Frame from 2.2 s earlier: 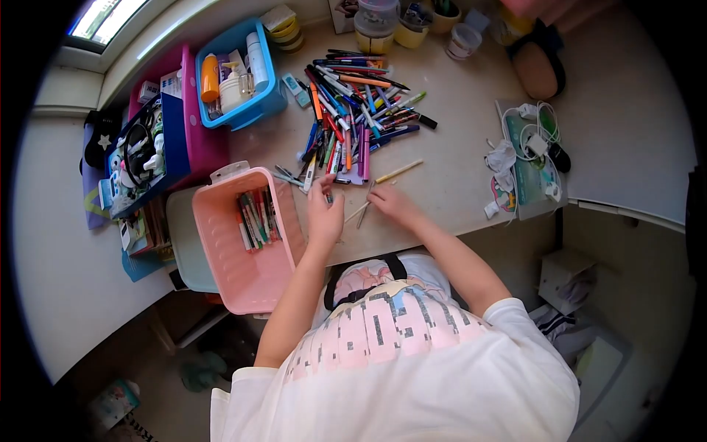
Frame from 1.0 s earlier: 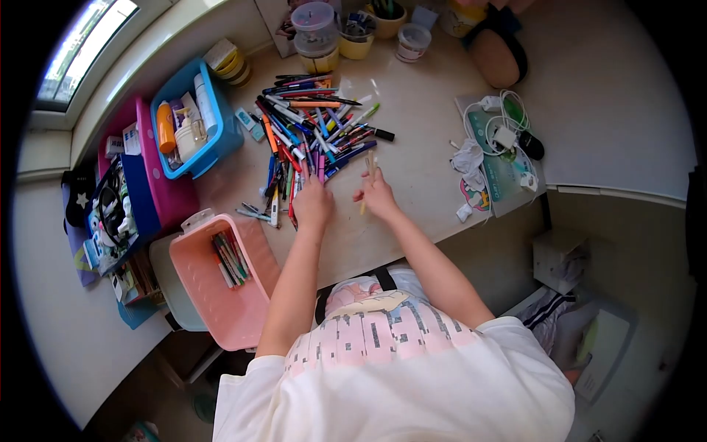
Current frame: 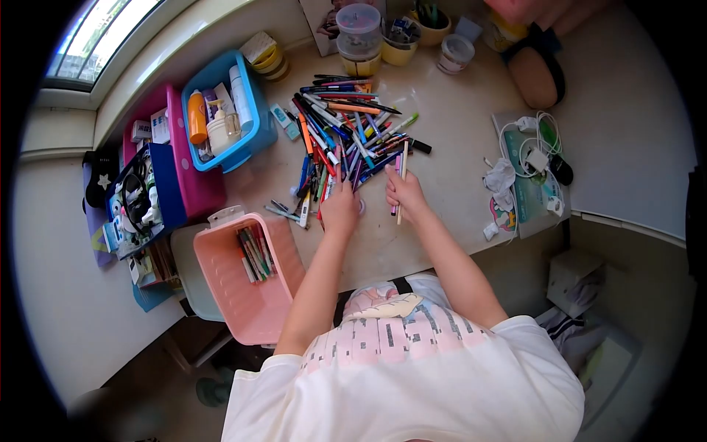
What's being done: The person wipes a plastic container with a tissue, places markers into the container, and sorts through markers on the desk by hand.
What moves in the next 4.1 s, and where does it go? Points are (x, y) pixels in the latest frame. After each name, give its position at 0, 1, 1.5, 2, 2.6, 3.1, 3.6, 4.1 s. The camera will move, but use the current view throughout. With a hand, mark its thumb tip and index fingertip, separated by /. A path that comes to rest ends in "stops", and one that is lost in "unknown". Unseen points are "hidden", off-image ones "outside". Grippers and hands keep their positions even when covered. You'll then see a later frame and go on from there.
bunch of blue, white and yellow markers: (400, 180) (434, 181) (436, 193) (416, 193) (442, 195) (441, 198) (335, 215) (272, 243)
left hand: (356, 192)/(348, 187) (375, 183)/(369, 172) (369, 178)/(365, 161) (385, 183)/(378, 176) (408, 200)/(402, 189) (385, 175)/(382, 166) (299, 239)/(308, 227) (222, 310)/(223, 304)
right hand: (386, 167)/(387, 170) (428, 163)/(430, 167) (431, 173)/(432, 180) (406, 175)/(409, 179) (432, 178)/(440, 177) (426, 189)/(432, 188) (327, 190)/(337, 183) (268, 241)/(279, 231)

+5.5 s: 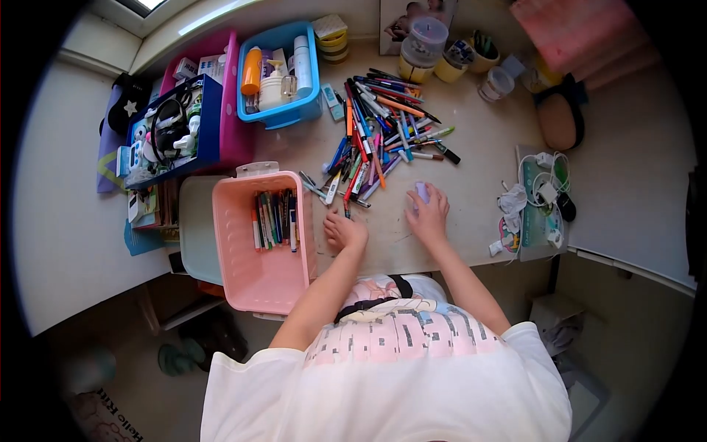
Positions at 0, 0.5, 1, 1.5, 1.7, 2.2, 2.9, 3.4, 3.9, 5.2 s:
bunch of pink, black and lilac markers: hidden (357, 220) (366, 219) (380, 167) (379, 172) (393, 156) (422, 178) (435, 180) (427, 202) (419, 192)
left hand: (349, 217)/(333, 212) (358, 225)/(365, 230) (366, 222)/(364, 221) (365, 179)/(357, 170) (364, 182)/(356, 173) (382, 186)/(371, 177) (366, 186)/(352, 170) (357, 184)/(347, 182) (409, 198)/(408, 191) (407, 205)/(400, 200)
right hand: (410, 212)/(411, 194) (366, 215)/(363, 202) (372, 211)/(373, 210) (375, 169)/(384, 160) (375, 177)/(384, 168) (378, 158)/(388, 156) (411, 174)/(416, 178) (427, 171)/(424, 176) (416, 194)/(413, 199) (408, 181)/(413, 186)

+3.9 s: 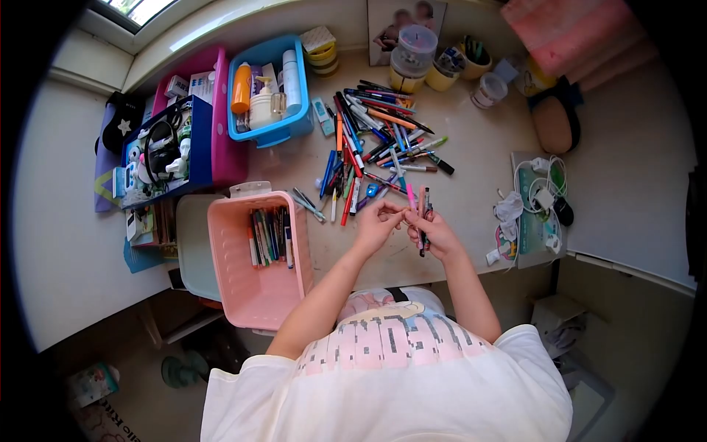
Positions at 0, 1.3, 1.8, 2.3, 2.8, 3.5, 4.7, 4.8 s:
bunch of pink, black and lilac markers: (420, 218) (412, 206) (403, 168) (426, 201) (452, 182) (440, 172) (362, 238) (291, 263)
left hand: (402, 214)/(401, 206) (400, 221)/(394, 215) (372, 199)/(372, 190) (374, 209)/(368, 203) (393, 189)/(389, 176) (376, 181)/(374, 170) (303, 280)/(306, 269) (267, 282)/(275, 269)
right hand: (409, 210)/(406, 215) (401, 196)/(406, 200) (400, 177)/(408, 167) (415, 192)/(418, 192) (443, 179)/(445, 177) (433, 186)/(442, 177) (347, 229)/(346, 217) (277, 253)/(277, 252)

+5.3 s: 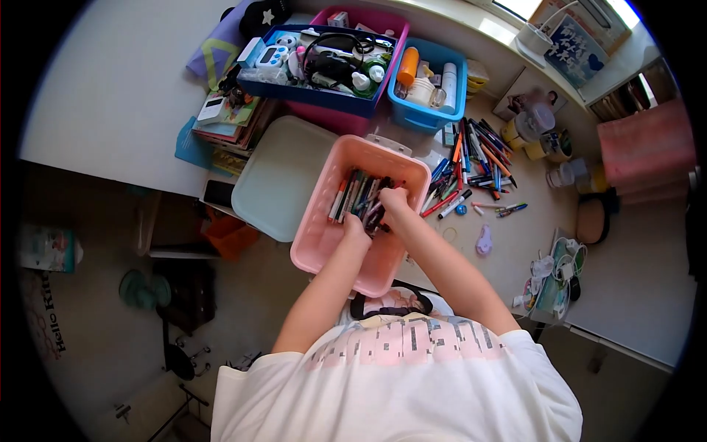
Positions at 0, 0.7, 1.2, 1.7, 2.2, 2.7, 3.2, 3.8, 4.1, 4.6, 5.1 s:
bunch of pink, black and lilac markers: (377, 208) (385, 205) (389, 204) (388, 196) stops
bunch of red, blue and orange markers: hidden hidden hidden hidden (467, 194) (468, 201) (486, 200) (507, 200) (509, 209) (541, 236) (520, 184)
left hand: (347, 205)/(366, 199) (371, 204)/(364, 183) (379, 212)/(376, 206) (386, 199)/(378, 174) (479, 187)/(480, 168) (454, 200)/(451, 187) (459, 185)/(457, 173) (464, 163)/(457, 157) (475, 170)/(468, 170) (490, 218)/(488, 211) (486, 183)/(481, 163)
right hand: (383, 193)/(395, 190) (477, 232)/(474, 221) (484, 238)/(479, 231) (457, 168)/(465, 157) (467, 204)/(472, 196) (472, 205)/(477, 200) (468, 159)/(470, 155) (500, 189)/(493, 195) (509, 197)/(499, 197) (534, 224)/(535, 225) (518, 183)/(523, 175)

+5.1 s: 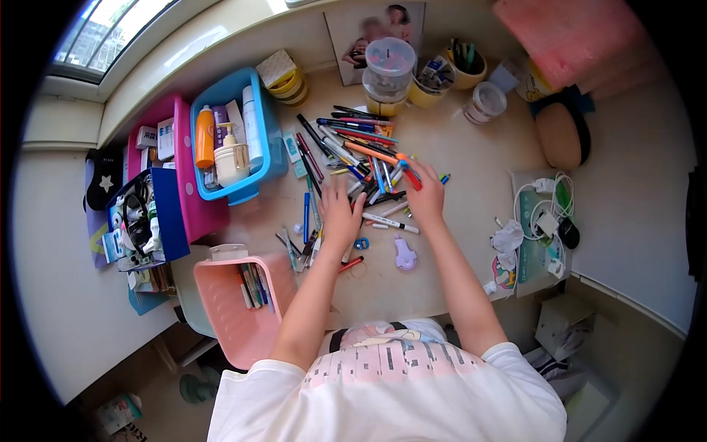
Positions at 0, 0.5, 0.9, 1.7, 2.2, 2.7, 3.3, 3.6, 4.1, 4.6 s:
bunch of red, blue and orange markers: (409, 172) (365, 189) (360, 130) (387, 191) (359, 272) (365, 268) (381, 274) (379, 279) (384, 283) (381, 287)
green marker: hidden hidden hidden hidden (330, 256) (330, 256) (330, 256) (330, 260) (352, 275) (353, 266)
red marker: (350, 264) (350, 264) (350, 264) (350, 264) (350, 264) (350, 264) (350, 264) (350, 264) (350, 264) (353, 302)
left hand: (363, 198)/(346, 177) (321, 169)/(310, 162) (327, 170)/(314, 167) (337, 259)/(305, 245) (331, 294)/(306, 278) (330, 289)/(316, 278) (328, 273)/(319, 270) (327, 272)/(320, 267) (336, 297)/(331, 295) (336, 338)/(337, 327)
right hand: (405, 174)/(408, 158) (374, 201)/(368, 189) (369, 136)/(360, 120) (383, 199)/(387, 188) (374, 270)/(362, 264) (370, 275)/(367, 259) (371, 280)/(364, 271) (369, 284)/(363, 275) (375, 289)/(368, 280) (370, 290)/(367, 279)

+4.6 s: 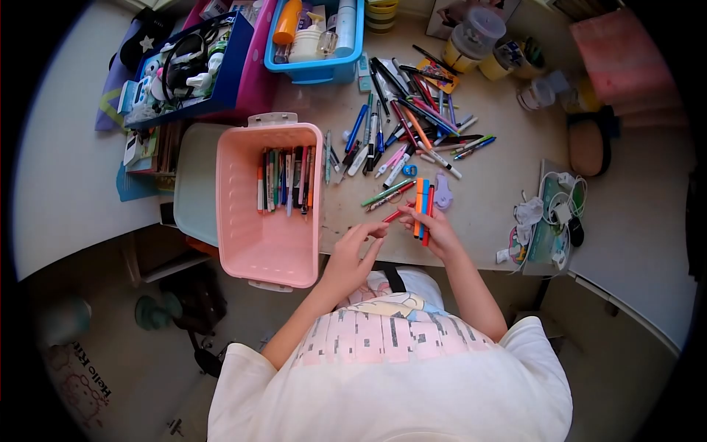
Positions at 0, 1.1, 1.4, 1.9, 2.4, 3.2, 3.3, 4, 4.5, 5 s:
pink plastic container: (270, 204) (270, 204) (270, 204) (280, 203) (328, 183) (376, 153) (368, 151) (325, 170) (287, 177) (288, 174)
bunch of red, blue and orange markers: (423, 209) (405, 220) (396, 195) (436, 193) (391, 197) hidden hidden (408, 178) (332, 205) (288, 213)
left hand: (379, 241)/(384, 228) (316, 184)/(255, 169) (315, 184)/(254, 166) (237, 233)/(226, 229) (320, 220)/(310, 218) (443, 213)/(433, 197) (435, 208)/(423, 190) (381, 238)/(371, 223) (275, 224)/(264, 220) (259, 213)/(252, 207)
right hand: (413, 209)/(410, 200) (398, 225)/(402, 219) (384, 204)/(386, 202) (432, 203)/(443, 193) (378, 206)/(389, 187) (383, 182)/(384, 169) (388, 178)/(392, 167) (399, 183)/(387, 174) (342, 208)/(329, 190) (286, 206)/(275, 187)

